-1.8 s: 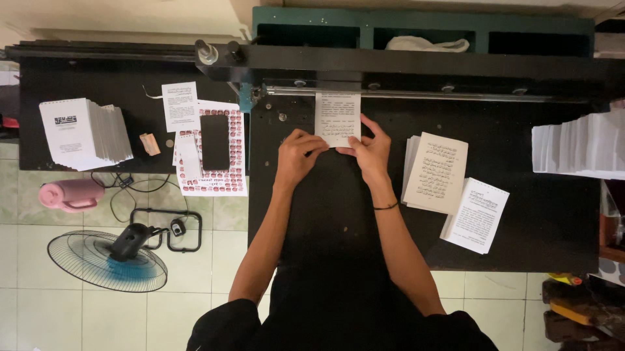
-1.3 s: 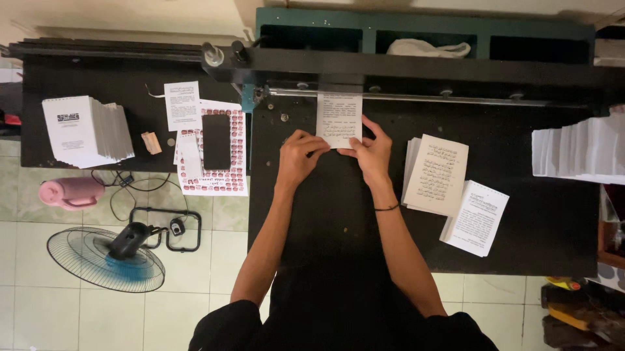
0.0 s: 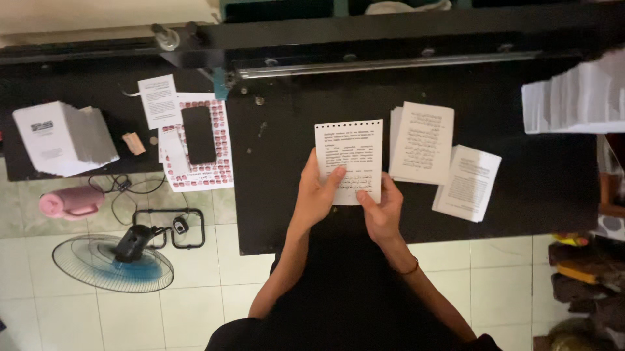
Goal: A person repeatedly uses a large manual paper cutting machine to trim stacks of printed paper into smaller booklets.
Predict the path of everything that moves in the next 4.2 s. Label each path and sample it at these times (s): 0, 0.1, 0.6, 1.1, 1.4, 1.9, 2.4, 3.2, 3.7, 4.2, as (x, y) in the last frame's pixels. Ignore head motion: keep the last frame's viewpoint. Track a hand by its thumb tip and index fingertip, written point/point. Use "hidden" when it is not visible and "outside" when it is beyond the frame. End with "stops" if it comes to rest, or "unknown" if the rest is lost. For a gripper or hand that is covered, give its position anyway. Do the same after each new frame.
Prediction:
batch of printed text pages: (349, 162) (364, 167) (477, 180) stops
batch of Arabic script pages: (424, 142) (424, 142) (424, 142) (420, 139) (422, 142) (445, 174) (347, 190) (320, 109) (314, 96) (313, 96)
left hand: (343, 171)/(339, 155) (356, 176)/(352, 163) (364, 173)/(363, 165) (400, 161)/(392, 140) (404, 168)/(397, 146) (421, 192)/(424, 172) (344, 194)/(340, 192) (310, 133)/(293, 122) (307, 131)/(307, 125) (306, 131)/(307, 130)
right hand: (359, 194)/(367, 177) (369, 195)/(374, 177) (457, 211)/(478, 194) (433, 159)/(457, 152) (430, 162)/(453, 155) (437, 183)/(459, 180) (347, 193)/(356, 193) (335, 129)/(348, 109) (327, 110)/(339, 90) (330, 122)/(338, 90)

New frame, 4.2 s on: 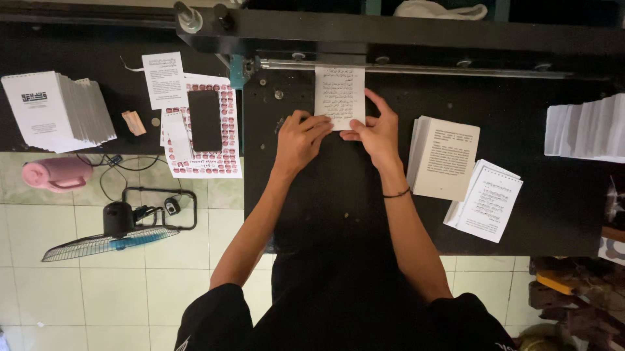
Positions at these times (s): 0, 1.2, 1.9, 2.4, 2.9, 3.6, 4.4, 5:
batch of Arabic script pages: (340, 98) (345, 121) (397, 187) (509, 210) (494, 207) stops
batch of printed text pages: (446, 160) (446, 160) (446, 160) (446, 160) (449, 159) (450, 177) (351, 123) (341, 97)
left hand: (330, 134)/(331, 133) (332, 144)/(307, 120) (397, 207)/(394, 188) (394, 200)/(388, 182) (437, 181)/(430, 152) (438, 192)/(418, 152) (342, 141)/(332, 126) (333, 136)/(335, 124)
right hand: (356, 128)/(368, 95) (360, 158)/(378, 126) (401, 218)/(410, 199) (489, 230)/(519, 217) (458, 176)/(482, 169) (455, 196)/(474, 194) (362, 150)/(380, 127) (354, 115)/(368, 96)

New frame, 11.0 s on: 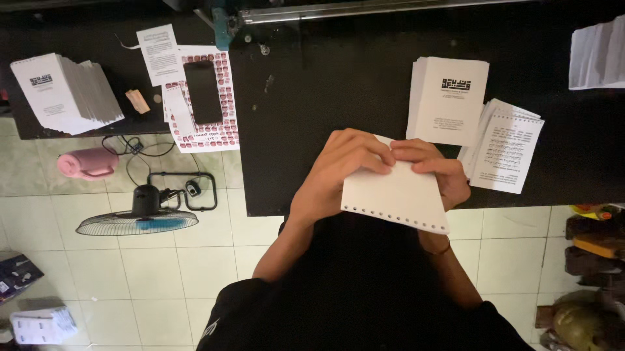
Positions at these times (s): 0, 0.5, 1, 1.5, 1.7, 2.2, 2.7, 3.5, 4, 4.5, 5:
batch of printed text pages: (395, 187) (408, 159) (564, 163) (505, 148) stops
batch of pages with black logo cover: (450, 101) (450, 101) (450, 101) (450, 101) (450, 101) (453, 99) (453, 100) (451, 103) (385, 101) (371, 128) (353, 100)
left hand: (394, 197)/(387, 180) (398, 168)/(404, 156) (404, 163)/(398, 150) (389, 152)/(387, 143) (413, 139)/(412, 117) (432, 132)/(421, 100) (425, 131)/(420, 101) (424, 124)/(403, 89) (372, 96)/(371, 88) (370, 141)/(362, 128) (347, 119)/(340, 106)
right hand: (401, 189)/(415, 176) (415, 179)/(425, 172) (487, 184)/(509, 168) (490, 165)/(535, 162) (484, 143)/(511, 133) (458, 122)/(487, 115) (456, 122)/(484, 116) (440, 123)/(460, 113) (401, 120)/(407, 93) (376, 140)/(388, 132) (364, 128)/(377, 105)

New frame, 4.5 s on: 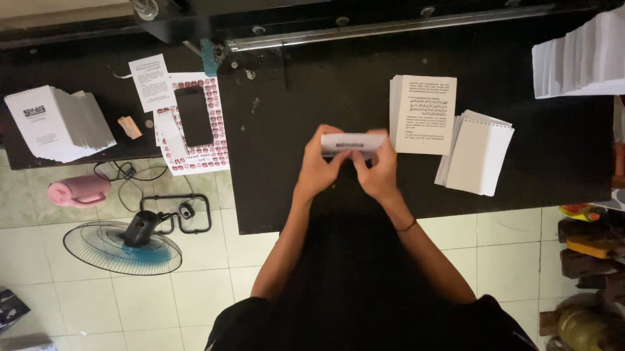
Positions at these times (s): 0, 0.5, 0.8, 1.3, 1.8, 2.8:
batch of pages with black logo cover: (352, 144) (333, 119) (314, 76) (309, 68) stops
left hand: (351, 157)/(342, 145) (329, 137)/(321, 126) (308, 115)/(290, 102) (299, 107)/(298, 103) stops
right hand: (356, 155)/(367, 148) (345, 144)/(356, 123) (331, 99)/(345, 74) (326, 84)/(338, 62) (327, 95)/(336, 66) (327, 94)/(335, 64)

